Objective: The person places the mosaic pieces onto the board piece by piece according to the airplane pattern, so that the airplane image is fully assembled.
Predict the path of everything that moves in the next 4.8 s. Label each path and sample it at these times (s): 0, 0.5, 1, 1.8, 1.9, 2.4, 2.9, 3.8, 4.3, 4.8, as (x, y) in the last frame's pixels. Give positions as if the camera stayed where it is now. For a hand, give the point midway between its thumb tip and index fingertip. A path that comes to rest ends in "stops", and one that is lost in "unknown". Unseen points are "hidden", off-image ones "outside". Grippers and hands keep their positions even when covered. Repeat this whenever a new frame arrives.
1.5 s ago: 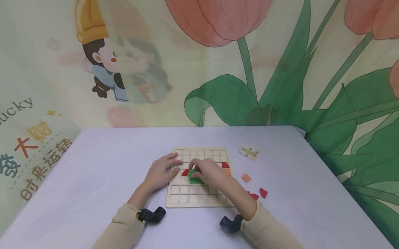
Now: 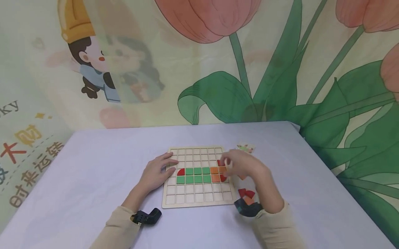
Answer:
red quarter-circle tile: (258, 189) (258, 187) (254, 172) (249, 166) (244, 162) (187, 167) (173, 180) stops
right hand: (220, 173) (253, 183) (251, 178) (244, 172) (239, 167) (185, 170) (171, 181) (168, 180) (170, 183) (171, 182)

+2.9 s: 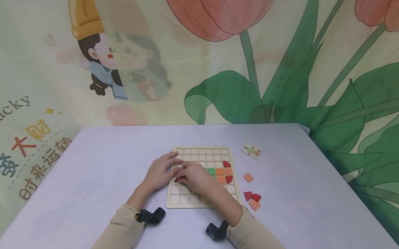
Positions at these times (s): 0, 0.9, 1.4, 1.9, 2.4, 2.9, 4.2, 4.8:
orange square tile: (248, 178) (248, 178) (248, 178) (248, 178) (248, 178) (248, 178) (203, 163) (202, 164)
right hand: (176, 181) (173, 180) (175, 183) (175, 183) (198, 169) (247, 176) (203, 162) (202, 163)

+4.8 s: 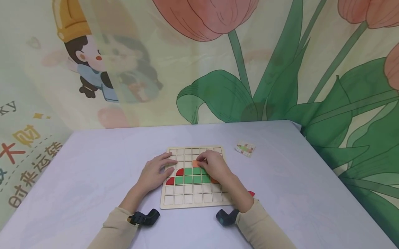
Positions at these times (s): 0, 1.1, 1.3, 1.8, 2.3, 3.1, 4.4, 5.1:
red quarter-circle tile: hidden (242, 193) (241, 191) (236, 173) (233, 167) (208, 156) (196, 157) (195, 158)
right hand: (196, 163) (234, 175) (233, 174) (231, 172) (231, 170) (206, 155) (196, 156) (195, 161)

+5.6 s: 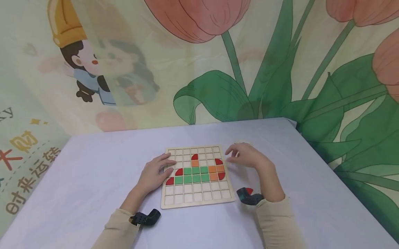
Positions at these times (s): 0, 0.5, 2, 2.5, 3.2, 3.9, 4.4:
orange square tile: hidden (245, 197) (232, 169) (229, 164) (198, 185) stops
red quarter-circle tile: (249, 190) (249, 190) (240, 166) (240, 167) (241, 168) (241, 168) hidden
right hand: (225, 159) (240, 191) (231, 169) (225, 167) (195, 189) (195, 191) (226, 165)

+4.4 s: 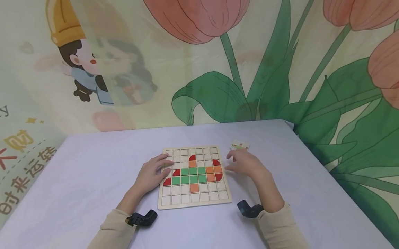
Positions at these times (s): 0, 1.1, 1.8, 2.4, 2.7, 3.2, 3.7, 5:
red quarter-circle tile: hidden (233, 165) (198, 188) (193, 197) (193, 197) (193, 195) (193, 194) (192, 191)
right hand: (224, 166) (230, 169) (195, 195) (190, 203) (190, 202) (190, 202) (190, 201) (187, 198)

